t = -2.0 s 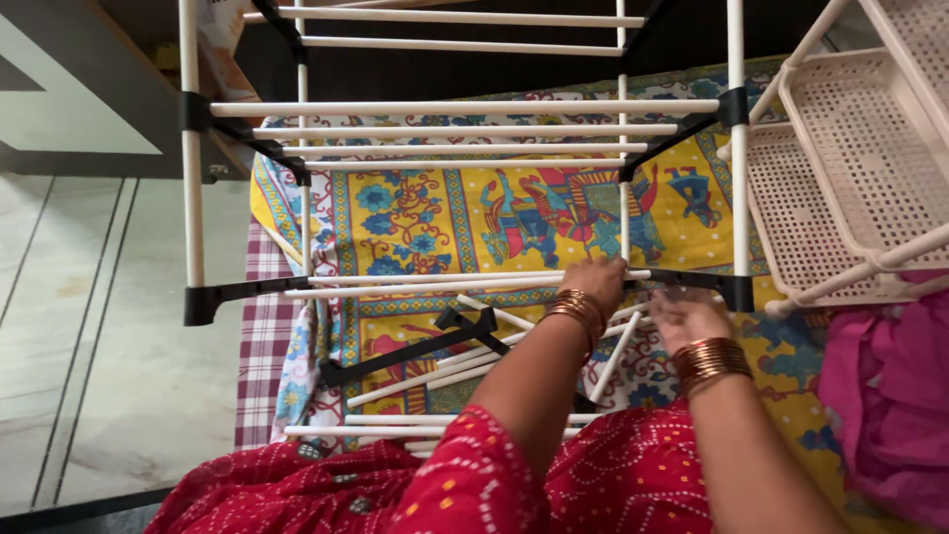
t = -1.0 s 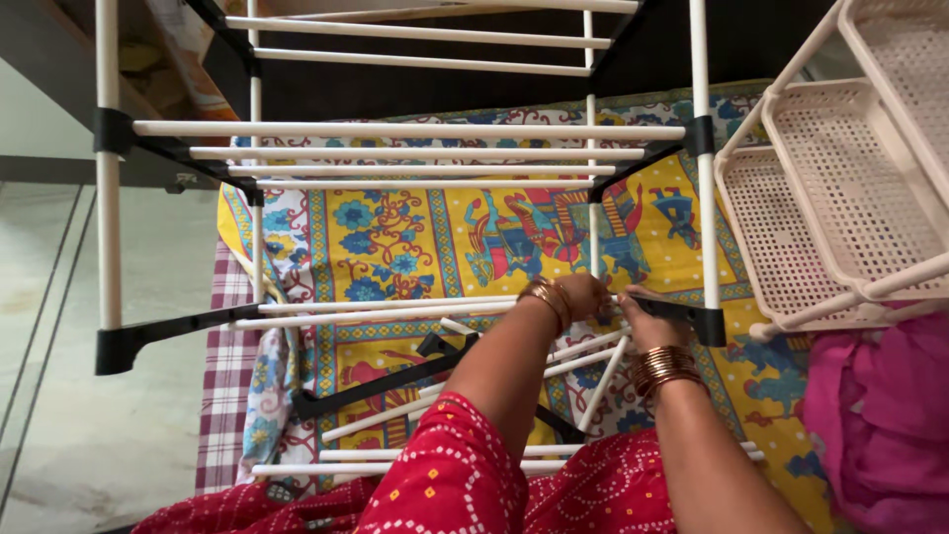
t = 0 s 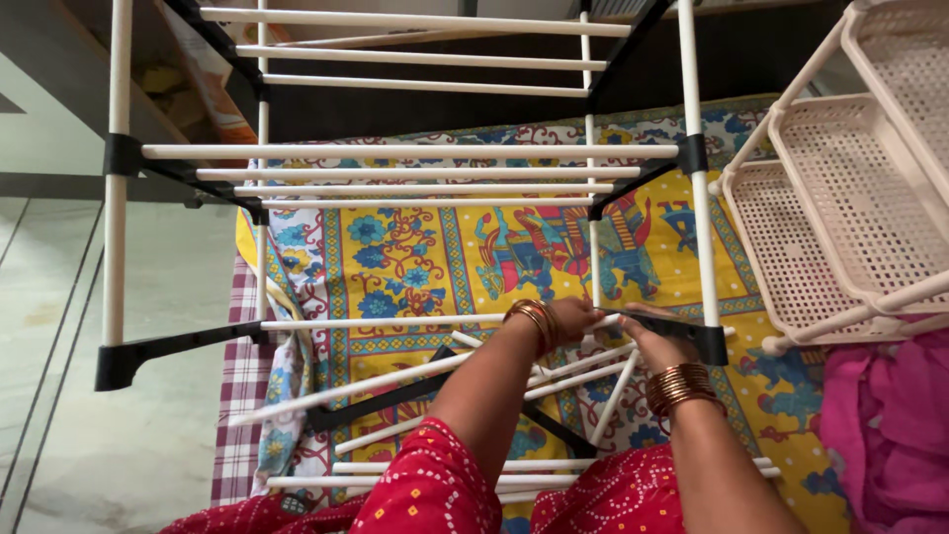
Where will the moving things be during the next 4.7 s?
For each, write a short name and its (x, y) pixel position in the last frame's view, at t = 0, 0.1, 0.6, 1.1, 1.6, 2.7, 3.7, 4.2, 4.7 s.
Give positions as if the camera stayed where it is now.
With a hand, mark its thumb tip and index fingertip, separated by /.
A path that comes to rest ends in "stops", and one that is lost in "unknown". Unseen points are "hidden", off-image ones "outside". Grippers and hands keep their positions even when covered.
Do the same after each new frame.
white and black shoe rack: (418, 171) (436, 173) (436, 170) (429, 162) (430, 146) (476, 183) (476, 158) (461, 158) (454, 215)
long white rod: (423, 369) (368, 377) (432, 400) (432, 400) (432, 400) hidden hidden hidden hidden
long white rod: (430, 319) (430, 319) (452, 317) (469, 322) (456, 330) (456, 365) hidden hidden hidden
black plastic side bracket: (178, 343) (178, 343) (178, 343) (178, 343) (178, 343) (247, 404) (170, 401) (141, 382) (155, 423)
black plastic side bracket: (675, 329) (684, 322) (700, 316) (735, 305) (749, 287) (713, 320) stops
left hand: (590, 332)/(593, 330) (564, 319)/(567, 338) (614, 315)/(614, 304) (630, 332)/(634, 319) (649, 335)/(637, 347) (313, 376)/(305, 364) (294, 363)/(307, 373) (270, 359)/(281, 363) (270, 389)/(258, 386)
right hand: (622, 314)/(629, 305) (639, 318)/(646, 310) (655, 302)/(659, 302) (654, 292)/(642, 287) (661, 290)/(651, 273) (582, 321)/(588, 318) (315, 388)/(320, 388) (340, 390)/(350, 377) (245, 290)/(218, 280)

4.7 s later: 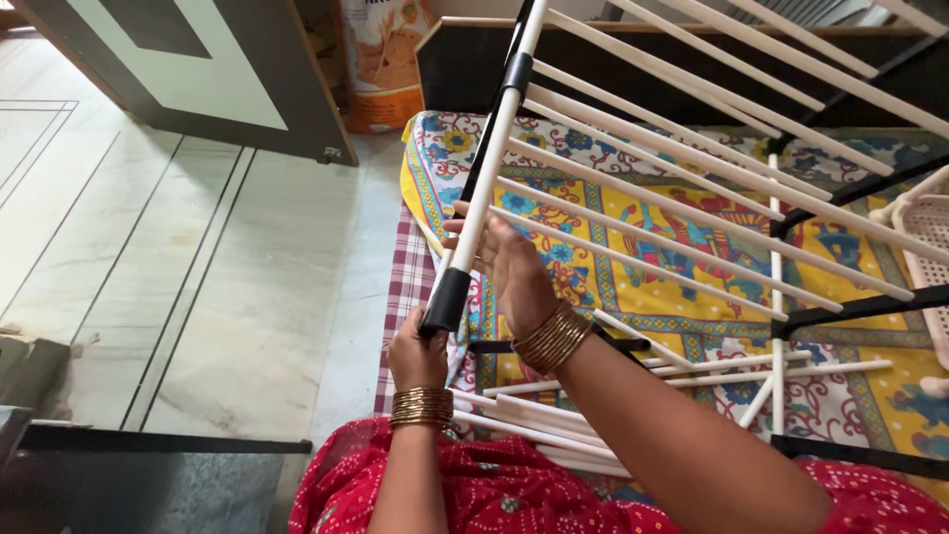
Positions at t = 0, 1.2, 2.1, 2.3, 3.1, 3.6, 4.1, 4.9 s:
white and black shoe rack: (682, 185) (722, 203) (686, 187) (695, 208) (689, 233) (694, 207) (696, 206) (705, 205)
black plastic side bracket: (439, 314) hidden outside (503, 494) (504, 396) (495, 434) (481, 395) (491, 365)
short white rod: (456, 251) (456, 251) (456, 251) (456, 251) (456, 251) (507, 315) (505, 316) (534, 345)
short white rod: (486, 181) (497, 263) (480, 200) (503, 237) (605, 277) stops
left hand: (445, 322)/(433, 317) (511, 304)/(515, 335) (494, 321)/(519, 322) (456, 317)/(483, 303) (509, 382)/(485, 368) (530, 386)/(514, 398) (543, 415)/(524, 423) (509, 363)/(459, 335)
right hand: (499, 219)/(458, 209) (480, 216)/(470, 227) (524, 175)/(509, 197) (510, 173)/(481, 192) (499, 349)/(491, 351) (500, 300)/(508, 321) (507, 289)/(510, 318) (573, 318)/(570, 314)

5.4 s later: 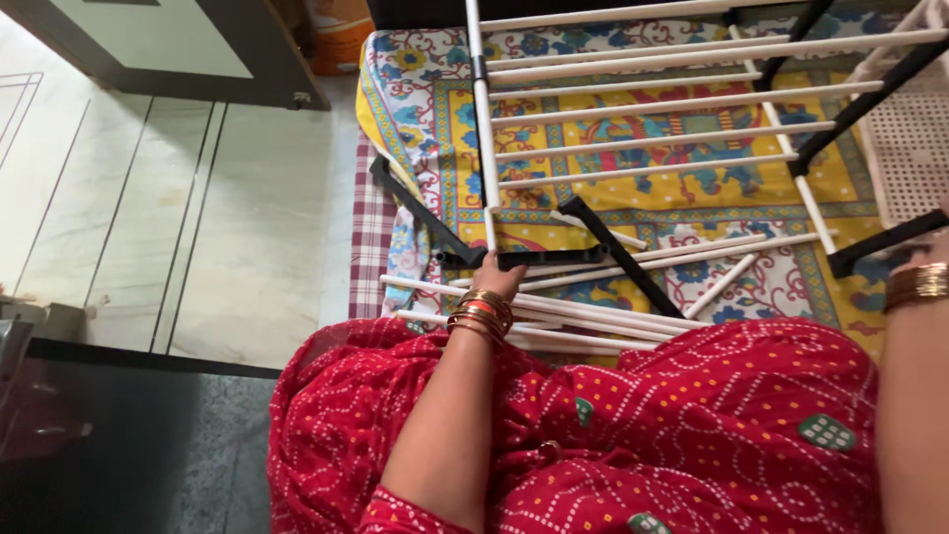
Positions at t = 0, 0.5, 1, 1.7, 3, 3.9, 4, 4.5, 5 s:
white and black shoe rack: (660, 96) (664, 75) (649, 59) (628, 35) (605, 38) (604, 39) (596, 36) (587, 35) (546, 18)
black plastic side bracket: (893, 237) outside outside outside outside outside outside outside outside
short white rod: (816, 215) (816, 215) (816, 215) (816, 215) hidden (797, 261) (800, 248) (780, 237) (810, 222)
short white rod: (908, 30) outside outside outside outside hidden hidden hidden hidden
short white rod: (490, 244) (478, 235) (412, 228) (382, 233) stops
left hand: (522, 269)/(493, 253) (493, 255)/(495, 264) (437, 266)/(412, 266) outside outside (781, 229)/(787, 249) (800, 228)/(819, 247) (788, 219)/(791, 233) (820, 175)/(844, 194)
right hand: (904, 167)/(900, 171) outside outside outside outside (872, 276)/(885, 280) (889, 262)/(897, 273) (897, 266)/(888, 282) outside

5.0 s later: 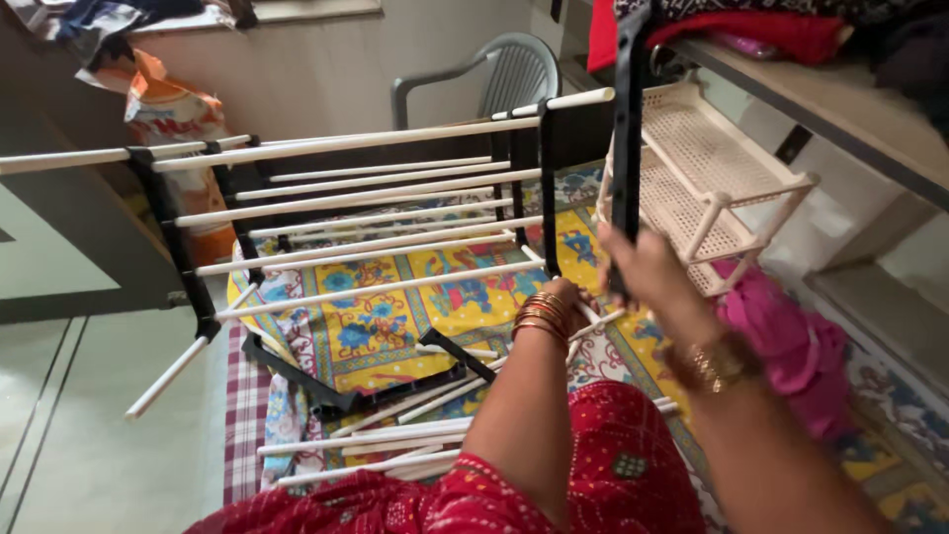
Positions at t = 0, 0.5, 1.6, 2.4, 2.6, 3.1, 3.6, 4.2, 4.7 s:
white and black shoe rack: (363, 208) (386, 210) (375, 192) (379, 168) (376, 156) (395, 154) (395, 151) (392, 161) (391, 153)
black plastic side bracket: (626, 156) (434, 290) (391, 349) (391, 349) (391, 349) hidden hidden hidden hidden
short white rod: (578, 304) (538, 270) (611, 142) (569, 99) (578, 102) (548, 174) (508, 348) stops
short white rod: (578, 99) (578, 99) (578, 99) (578, 99) (578, 99) (578, 99) (578, 99) outside outside
left hand: (577, 273)/(596, 281) (546, 297)/(581, 287) (597, 140)/(609, 147) (539, 174)/(533, 169) (555, 178)/(537, 169) (528, 186)/(522, 146) (553, 189)/(533, 158) (541, 171)/(541, 153) (549, 167)/(536, 125)
right hand: (600, 232)/(604, 261) (489, 312)/(490, 286) (579, 194)/(567, 172) (546, 96)/(545, 133) (546, 89)/(561, 134) (541, 162)/(544, 174) (594, 166)/(595, 166) (530, 100)/(557, 72) (523, 102)/(559, 72)

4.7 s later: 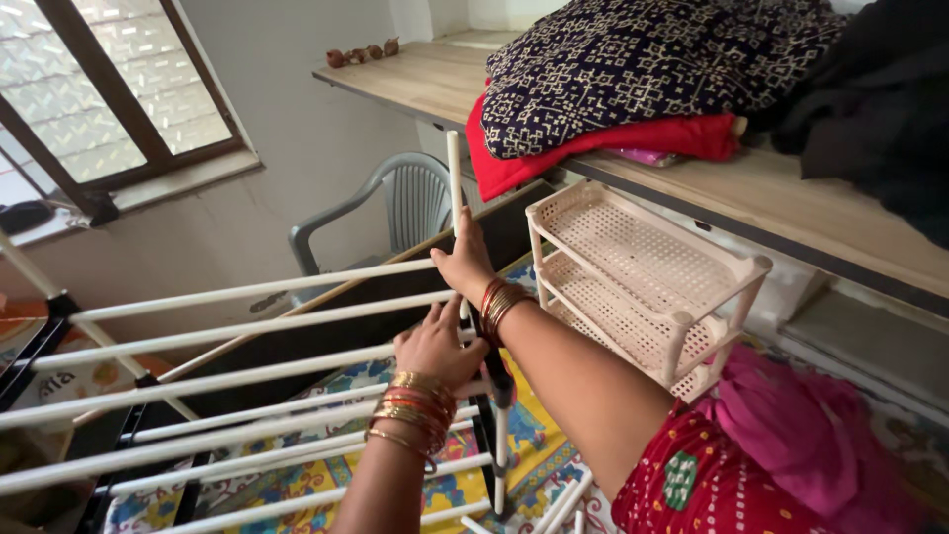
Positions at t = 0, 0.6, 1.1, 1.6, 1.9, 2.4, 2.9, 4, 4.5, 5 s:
white and black shoe rack: (267, 408) (291, 363) (293, 362) (290, 364) (292, 355) (297, 358) (271, 400) (300, 413) (250, 519) (312, 469)
short white rod: (455, 185) (462, 180) (453, 174) (456, 183) (453, 173) (479, 129) (293, 287) hidden hidden hidden
left hand: (488, 343)/(457, 291) (489, 356)/(471, 298) (487, 359)/(467, 298) (479, 356)/(460, 297) (483, 357)/(464, 294) (485, 354)/(466, 292) (349, 327)/(345, 320) outside outside outside/(19, 523)
right hand: (436, 249)/(466, 209) (439, 180)/(455, 215) (429, 180)/(458, 207) (438, 174)/(441, 204) (428, 171)/(458, 196) (448, 121)/(475, 156) (332, 294)/(337, 320) (327, 473)/(312, 435) outside outside

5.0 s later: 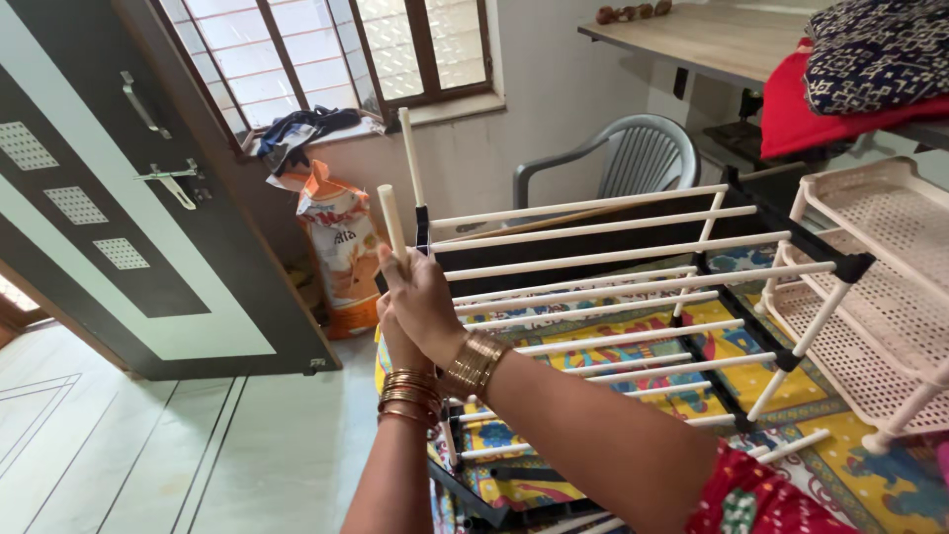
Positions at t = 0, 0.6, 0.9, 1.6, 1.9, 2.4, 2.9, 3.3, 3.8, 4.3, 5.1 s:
short white rod: (396, 237) (358, 159) (411, 335) hidden hidden hidden hidden hidden hidden hidden hidden
short white rod: (412, 157) (412, 157) (412, 157) (412, 157) (412, 157) (427, 161) (429, 157) (431, 159) (418, 165) (415, 162) (369, 162)
left hand: (430, 298)/(421, 286) (438, 298)/(437, 309) (443, 302)/(441, 298) (402, 271)/(393, 254) (434, 272)/(420, 245) (445, 273)/(437, 247) (447, 284)/(432, 255) (449, 290)/(433, 256) (445, 295)/(430, 259) (445, 296)/(430, 258) (443, 289)/(430, 253)
right hand: (378, 252)/(389, 281) (333, 197)/(374, 241) (417, 371)/(438, 385) (473, 363)/(476, 375) (432, 221)/(441, 189) (410, 199)/(424, 176) (407, 158)/(413, 188) (403, 161)/(429, 184) (395, 162)/(416, 187) (393, 160)/(406, 183) (374, 171)/(404, 191)

